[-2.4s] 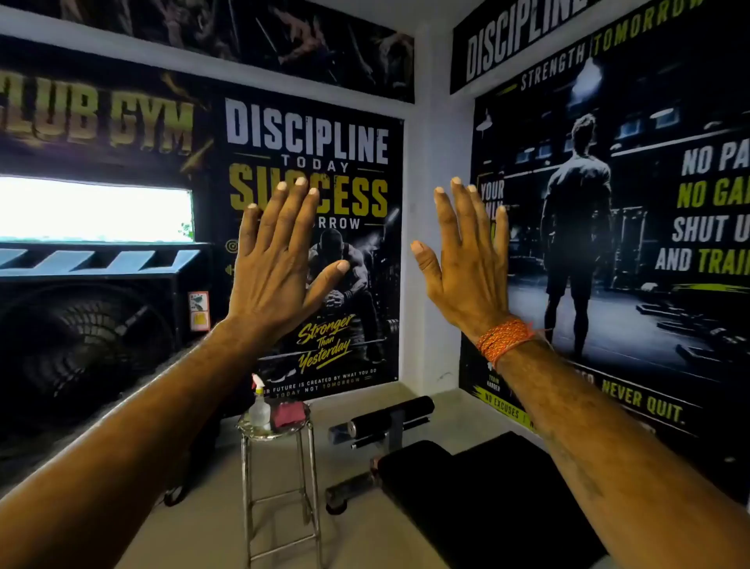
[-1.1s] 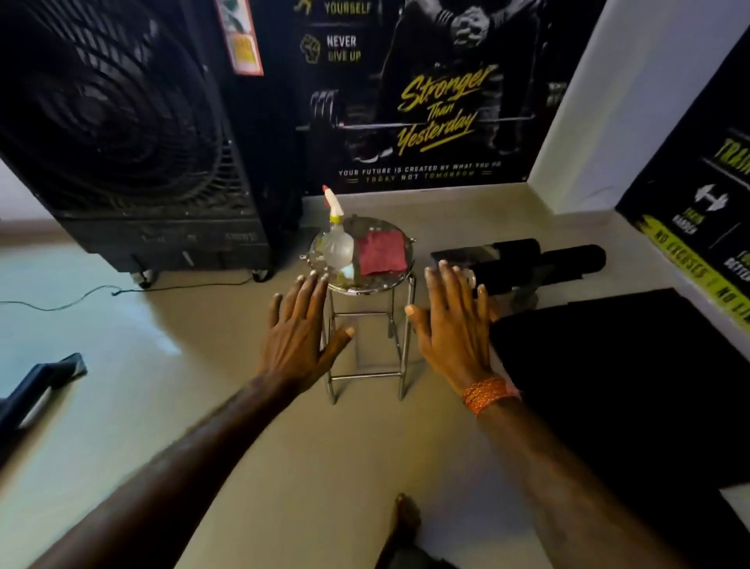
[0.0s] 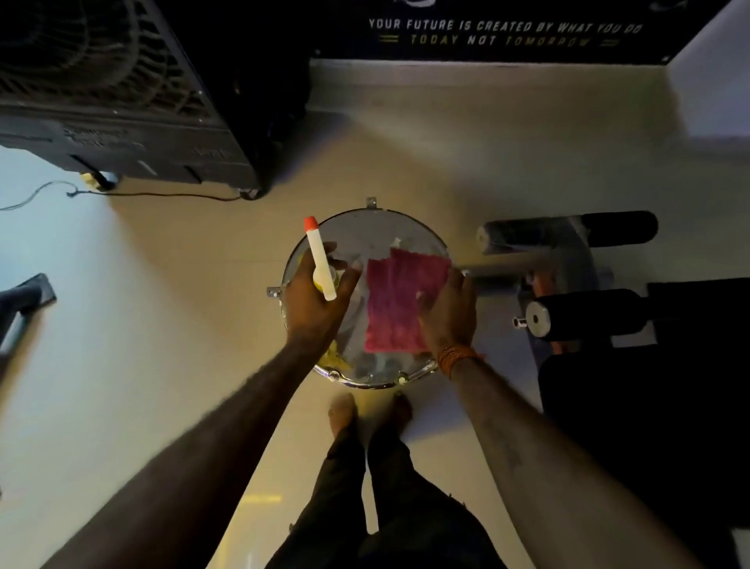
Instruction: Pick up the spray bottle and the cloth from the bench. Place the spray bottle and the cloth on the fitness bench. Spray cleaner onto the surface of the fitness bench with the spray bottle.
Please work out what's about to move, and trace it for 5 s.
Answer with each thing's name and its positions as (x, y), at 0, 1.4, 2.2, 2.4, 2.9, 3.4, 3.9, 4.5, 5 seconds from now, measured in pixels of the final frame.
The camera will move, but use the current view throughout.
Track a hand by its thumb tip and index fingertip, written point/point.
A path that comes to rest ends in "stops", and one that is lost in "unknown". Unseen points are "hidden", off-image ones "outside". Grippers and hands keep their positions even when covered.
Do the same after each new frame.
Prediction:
clear spray bottle with white and red trigger head: (325, 276) outside outside outside (694, 562) (621, 449) (609, 438) (571, 447) (578, 471)
pink cloth: (402, 302) outside outside outside outside stops
left hand: (360, 262)/(337, 248) outside outside outside outside/(732, 558) (648, 458)/(647, 457) (634, 444)/(626, 447) (593, 442)/(592, 449) (608, 476)/(590, 478)
right hand: (420, 294)/(446, 275) outside outside outside (682, 563)/(706, 550) (630, 451)/(668, 428) (617, 457)/(661, 427) (589, 466)/(618, 426) (604, 488)/(639, 462)

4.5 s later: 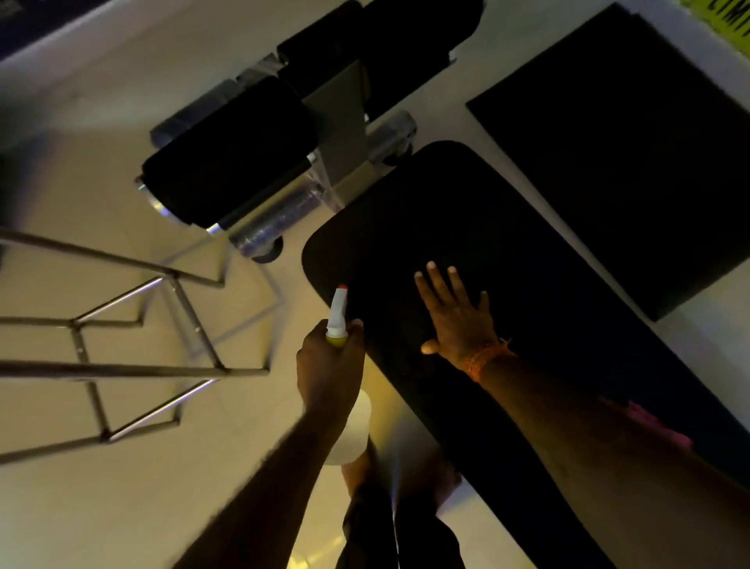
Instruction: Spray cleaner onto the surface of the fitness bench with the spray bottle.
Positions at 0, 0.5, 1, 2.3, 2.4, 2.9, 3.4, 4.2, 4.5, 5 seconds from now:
clear spray bottle with white and red trigger head: (337, 346) (367, 373) (461, 352) (460, 423) (444, 429) (394, 467) (454, 492) (565, 409) (597, 414) (720, 485)
pink cloth: (652, 425) (652, 425) (652, 425) (652, 425) (652, 425) (652, 425) (652, 425) (626, 454) (604, 442) outside
left hand: (355, 320)/(354, 331) (394, 353)/(382, 371) (491, 349)/(482, 335) (482, 429)/(466, 437) (471, 441)/(459, 444) (420, 473)/(408, 474) (480, 504)/(465, 492) (613, 423)/(593, 416) (656, 429)/(658, 409) outside
right hand: (421, 348)/(422, 273) (448, 363)/(470, 301) (490, 379)/(547, 315) (498, 461)/(554, 416) (496, 469)/(550, 421) (503, 492)/(524, 438) (514, 499)/(555, 444) (541, 465)/(585, 414) (652, 470)/(711, 483) outside

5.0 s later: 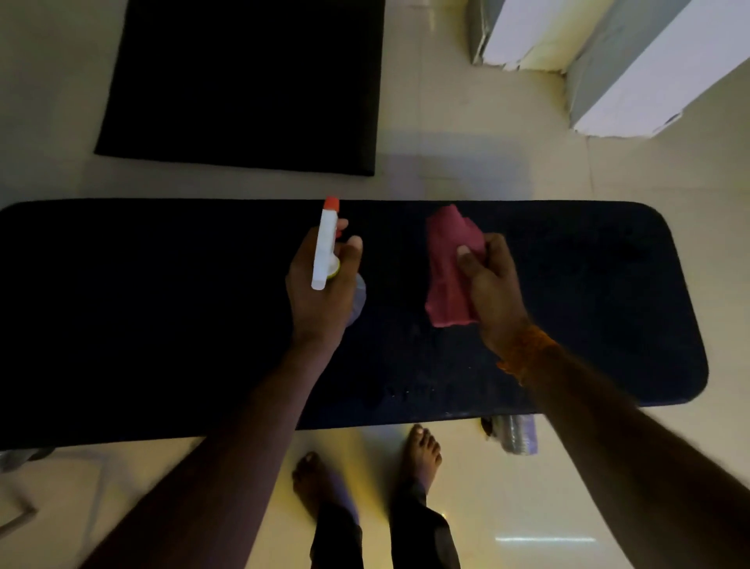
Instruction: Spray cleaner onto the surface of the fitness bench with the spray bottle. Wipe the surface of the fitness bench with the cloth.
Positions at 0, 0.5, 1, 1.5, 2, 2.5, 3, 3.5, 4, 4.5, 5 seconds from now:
clear spray bottle with white and red trigger head: (330, 269) (361, 276) stops
pink cloth: (454, 267) (477, 289) (439, 347) (271, 384) (91, 312) (76, 253) (54, 241) (54, 245) (64, 279) (74, 272) (103, 234)
left hand: (355, 241)/(344, 229) (391, 299)/(337, 300) (409, 327)/(430, 321) (229, 372)/(211, 350) outside (35, 322)/outside (53, 316)/outside (47, 317)/outside (40, 311)/outside (43, 317)/outside (111, 317)/(29, 278)
right hand: (459, 251)/(466, 252) (502, 271)/(496, 263) (466, 320)/(448, 310) (276, 354)/(272, 347) (51, 275)/(37, 269) (5, 282)/outside outside outside (8, 305)/outside (21, 295)/outside (46, 255)/(30, 220)

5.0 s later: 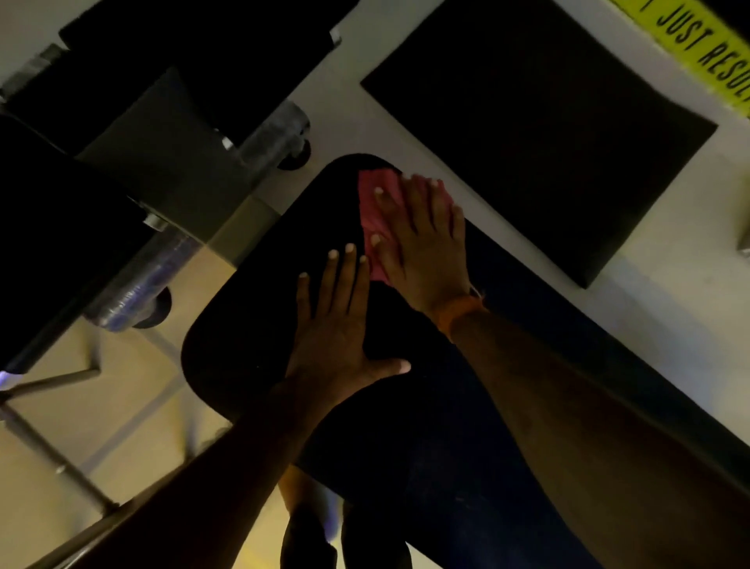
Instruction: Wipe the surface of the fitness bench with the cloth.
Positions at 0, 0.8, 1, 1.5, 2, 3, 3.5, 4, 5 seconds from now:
pink cloth: (404, 225) (475, 280) (525, 294) (544, 336) (584, 347) (618, 397) (577, 464) (560, 414) (402, 363)
left hand: (414, 361)/(358, 256) (470, 379)/(428, 279) (492, 406)/(460, 294) (518, 422)/(492, 308) (525, 443)/(522, 329) (540, 486)/(563, 377) (516, 502)/(540, 386) (458, 489)/(473, 366) (369, 444)/(335, 319)
right hand: (379, 236)/(388, 189) (461, 287)/(471, 246) (512, 292)/(532, 259) (526, 341)/(542, 302) (574, 335)/(597, 310) (603, 382)/(636, 365) (551, 457)/(584, 426) (541, 403)/(575, 378) (376, 365)/(390, 317)

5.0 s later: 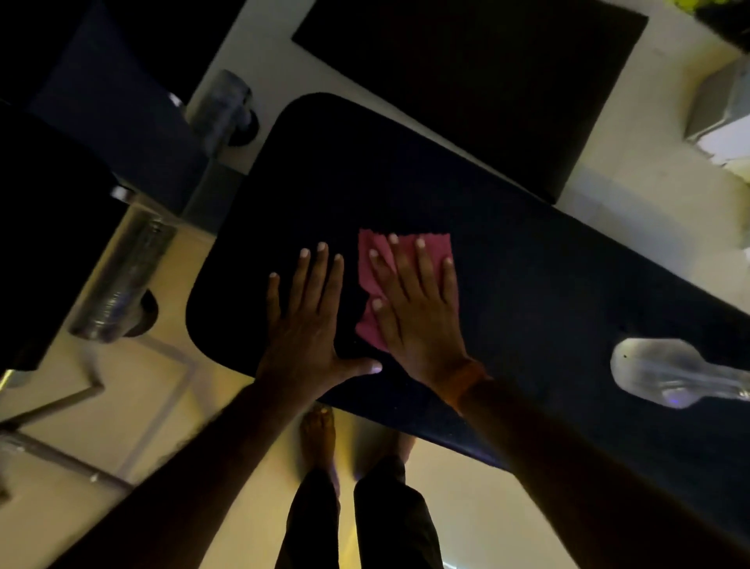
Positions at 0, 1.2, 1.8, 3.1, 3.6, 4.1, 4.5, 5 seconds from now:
pink cloth: (404, 289) (310, 238) (265, 244) (289, 291) (242, 303) (262, 318) (275, 329) (333, 361)
left hand: (390, 363)/(332, 260) (369, 351)/(258, 302) (360, 345)/(238, 308) (183, 290)/(237, 261) (286, 279)/(213, 259) (310, 310)/(275, 277) (320, 323)/(285, 287) (377, 362)/(356, 321)
right hand: (380, 296)/(383, 249) (294, 259)/(267, 218) (262, 267)/(219, 236) (272, 273)/(246, 259) (304, 242)/(285, 212) (343, 289)/(323, 243) (356, 299)/(338, 253) (409, 336)/(397, 287)

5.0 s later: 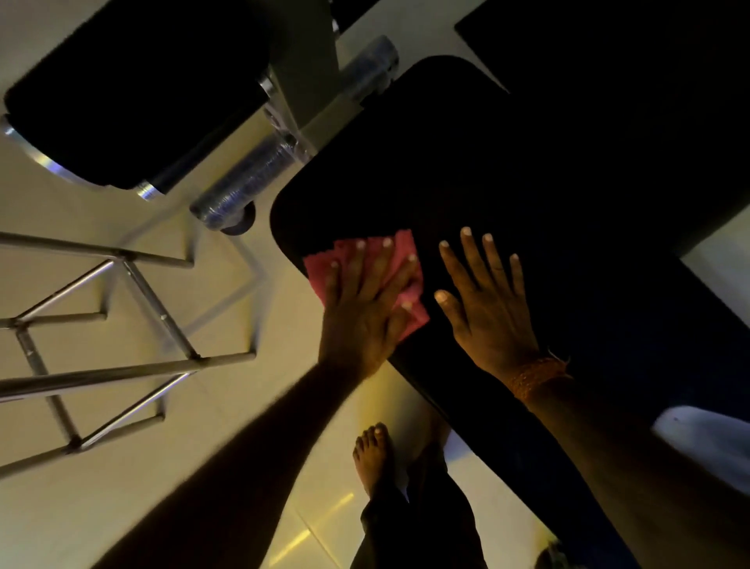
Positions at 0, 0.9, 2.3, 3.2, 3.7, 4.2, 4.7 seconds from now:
pink cloth: (368, 285) (434, 310) (525, 433) (564, 454) (577, 434) (599, 395) (600, 385)
left hand: (405, 301)/(402, 261) (466, 329)/(478, 288) (556, 466)/(573, 421) (586, 503)/(617, 461) (590, 471)/(624, 435) (611, 426)/(652, 402) (610, 422)/(648, 399)
right hand: (444, 288)/(450, 245) (518, 376)/(533, 332) (609, 484)/(625, 439) (643, 520)/(654, 483) (658, 504)/(684, 486) (648, 476)/(689, 479) (640, 464)/(686, 478)

